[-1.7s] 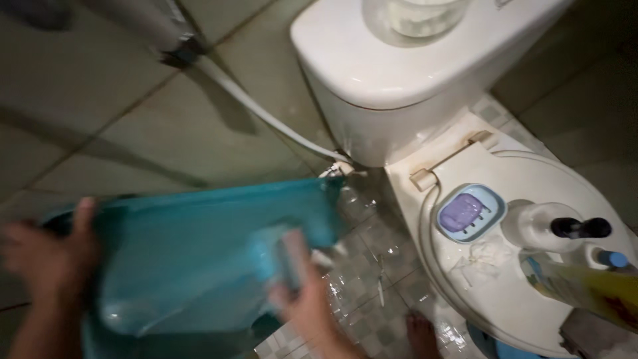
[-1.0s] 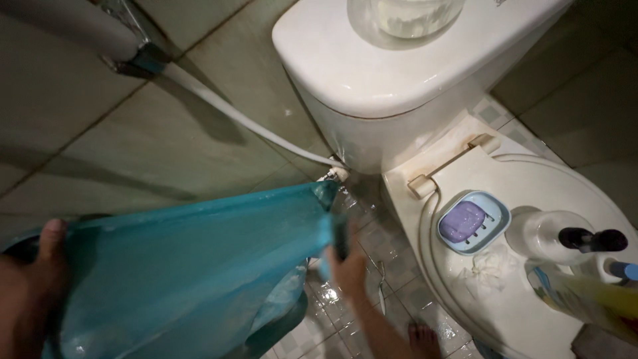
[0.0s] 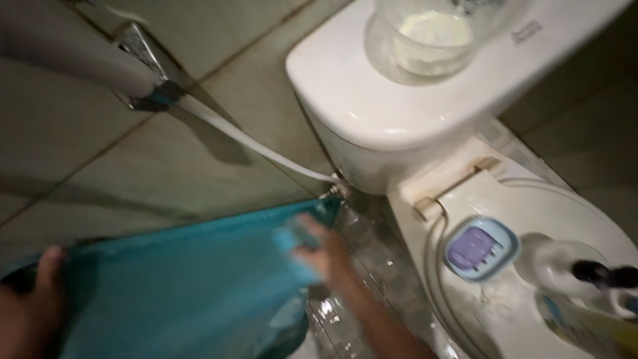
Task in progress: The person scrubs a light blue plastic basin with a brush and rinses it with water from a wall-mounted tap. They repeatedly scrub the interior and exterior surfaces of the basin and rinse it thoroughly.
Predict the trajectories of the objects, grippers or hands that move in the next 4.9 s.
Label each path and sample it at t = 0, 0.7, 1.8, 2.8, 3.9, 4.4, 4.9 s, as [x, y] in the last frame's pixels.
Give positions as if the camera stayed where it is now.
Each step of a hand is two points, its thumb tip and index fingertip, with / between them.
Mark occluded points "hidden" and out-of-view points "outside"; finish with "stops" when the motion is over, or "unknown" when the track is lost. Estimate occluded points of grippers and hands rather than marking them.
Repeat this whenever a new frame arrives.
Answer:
light blue plastic basin: [174, 291] [176, 297] [144, 357] outside outside outside outside
blue scrub brush: [297, 246] [227, 245] [144, 347] outside outside outside outside
left hand: [53, 268]/[4, 284] [86, 255]/[28, 285] [77, 277]/[56, 277] [120, 314]/[129, 302] [147, 301]/[152, 294] [146, 301]/[147, 296] [117, 328]/[124, 311]
right hand: [295, 251]/[298, 224] [220, 257]/[230, 223] outside/[152, 302] outside/[162, 331] outside/[166, 343] outside outside

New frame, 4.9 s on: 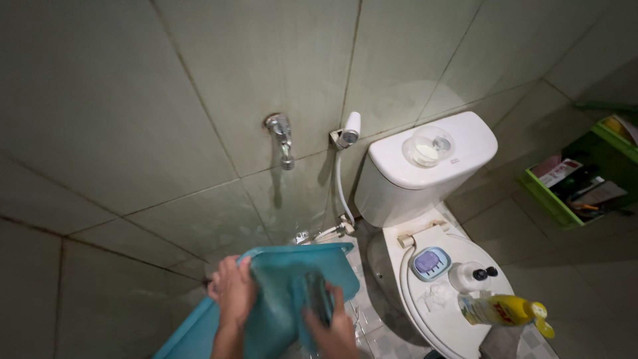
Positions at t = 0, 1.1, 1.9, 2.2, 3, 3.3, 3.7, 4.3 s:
light blue plastic basin: [267, 304] [258, 308] [263, 307] [261, 308] [263, 301] [262, 302] [293, 299] [328, 286]
blue scrub brush: [314, 299] [291, 289] [294, 250] [256, 258] [297, 255] [278, 245] [313, 218] [342, 222]
left hand: [246, 259]/[239, 257] [239, 258]/[237, 258] [225, 267]/[228, 262] [228, 266]/[231, 264] [233, 265]/[245, 264] [249, 258]/[246, 244] [274, 257]/[274, 264] [307, 237]/[310, 255]
right hand: [305, 311]/[328, 279] [288, 308]/[304, 273] [281, 257]/[296, 229] [260, 277]/[274, 242] [294, 274]/[310, 247] [278, 265]/[290, 228] [307, 245]/[314, 211] [341, 238]/[356, 203]

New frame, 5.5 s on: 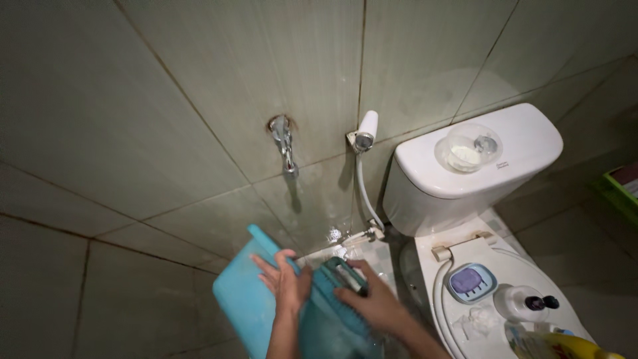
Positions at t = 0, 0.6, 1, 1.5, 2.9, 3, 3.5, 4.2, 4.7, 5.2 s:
light blue plastic basin: [284, 307] [261, 294] [247, 306] [274, 288] [295, 266] [300, 262] [295, 253] [286, 254] stops
blue scrub brush: [342, 279] [296, 234] [303, 235] [331, 226] [343, 239] [338, 241] [303, 253] [297, 257] [273, 265] [290, 256]
chrome tap lever handle: [284, 136] [284, 136] [284, 136] [284, 136] [284, 136] [284, 136] [284, 136] [284, 136] [284, 136] [261, 129]
left hand: [309, 264]/[288, 252] [309, 299]/[284, 257] [287, 302]/[277, 263] [293, 300]/[305, 277] [293, 306]/[277, 292] [298, 303]/[282, 297] [297, 286]/[276, 275] [290, 279]/[236, 265] [289, 282]/[245, 256] [289, 279]/[254, 254]
right hand: [338, 292]/[347, 263] [298, 252]/[304, 215] [302, 253]/[313, 222] [344, 240]/[334, 207] [362, 256]/[339, 227] [353, 260]/[335, 230] [315, 262]/[297, 239] [312, 266]/[292, 245] [288, 279]/[266, 247] [293, 128]/[292, 117]

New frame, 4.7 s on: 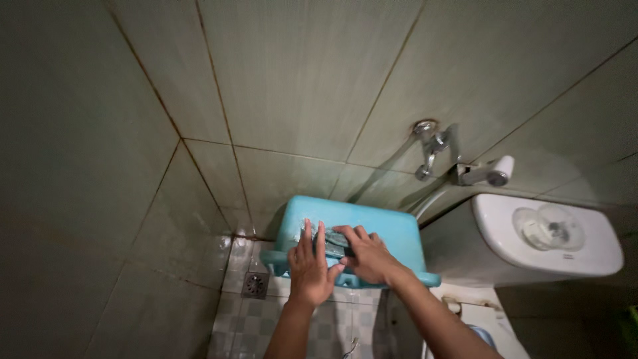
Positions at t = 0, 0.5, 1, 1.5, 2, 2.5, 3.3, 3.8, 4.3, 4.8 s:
blue scrub brush: [334, 243] [353, 243] [353, 243] [353, 243] [381, 237] [390, 224] [345, 249] [361, 247] [369, 252] [363, 246]
chrome tap lever handle: [454, 143] [457, 136] [470, 141] stops
right hand: [344, 262]/[336, 226] [463, 146]/[462, 136] [400, 184]/[389, 182] [393, 155]/[397, 172] [392, 247]/[384, 224] [391, 239]/[392, 206] [362, 265]/[351, 238] [373, 266]/[361, 235] [381, 268]/[373, 237] [374, 268]/[377, 238]

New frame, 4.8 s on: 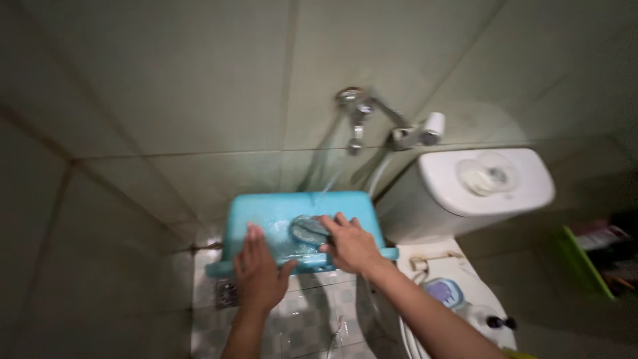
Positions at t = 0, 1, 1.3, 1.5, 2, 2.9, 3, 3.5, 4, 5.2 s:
light blue plastic basin: [301, 234] [301, 227] [304, 232] [301, 230] [304, 231] [303, 229] [305, 230] [302, 225] stops
blue scrub brush: [311, 231] [294, 224] [255, 209] [294, 226] [299, 233] [274, 233] [267, 232] [370, 194] [302, 237] [239, 247]
left hand: [295, 258]/[256, 228] [293, 258]/[247, 228] [294, 260]/[246, 231] [296, 257]/[245, 232] [299, 258]/[245, 231] [292, 258]/[246, 233] [292, 259]/[240, 232] [292, 247]/[258, 220] [267, 236]/[262, 214] [325, 244]/[328, 244]
right hand: [325, 251]/[322, 220] [300, 243]/[293, 209] [265, 226]/[265, 193] [302, 244]/[294, 213] [306, 251]/[296, 218] [288, 247]/[275, 215] [283, 251]/[272, 219] [368, 210]/[383, 183] [298, 264]/[317, 233] [229, 274]/[254, 242]

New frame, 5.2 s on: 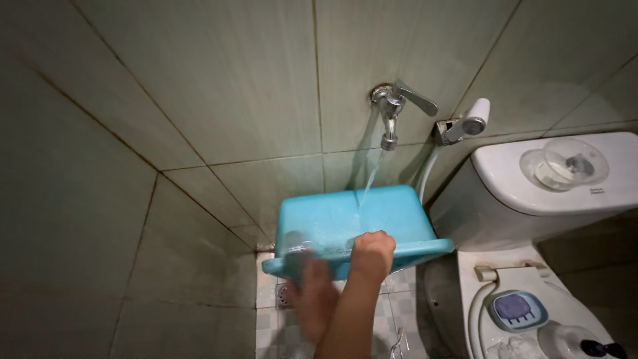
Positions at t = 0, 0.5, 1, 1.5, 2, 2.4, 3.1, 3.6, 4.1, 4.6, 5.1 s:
light blue plastic basin: [353, 232] [351, 232] [349, 240] [351, 230] [357, 233] [352, 231] [349, 234] [356, 234] [350, 239] [346, 233] [346, 249]
blue scrub brush: [297, 254] [335, 253] [341, 251] [420, 238] [460, 244] [455, 249] [453, 249] [456, 256] [368, 224] [377, 201] [387, 195]
left hand: [381, 253]/[384, 253] [381, 251]/[384, 250] [384, 249]/[379, 243] [376, 233]/[365, 233] [390, 253]/[368, 243] [387, 253]/[366, 249] [384, 257]/[366, 249] [387, 257]/[370, 249] [378, 269]/[363, 251] [351, 226]/[326, 207] [360, 239]/[333, 221]
right hand: [288, 279]/[310, 250] [315, 276]/[334, 248] [353, 295]/[361, 272] [409, 252]/[429, 234] [463, 233]/[462, 237] [457, 240]/[456, 243] [456, 242]/[454, 247] [456, 245]/[457, 250] [365, 242]/[379, 227] [375, 222]/[382, 197] [379, 216]/[392, 193]

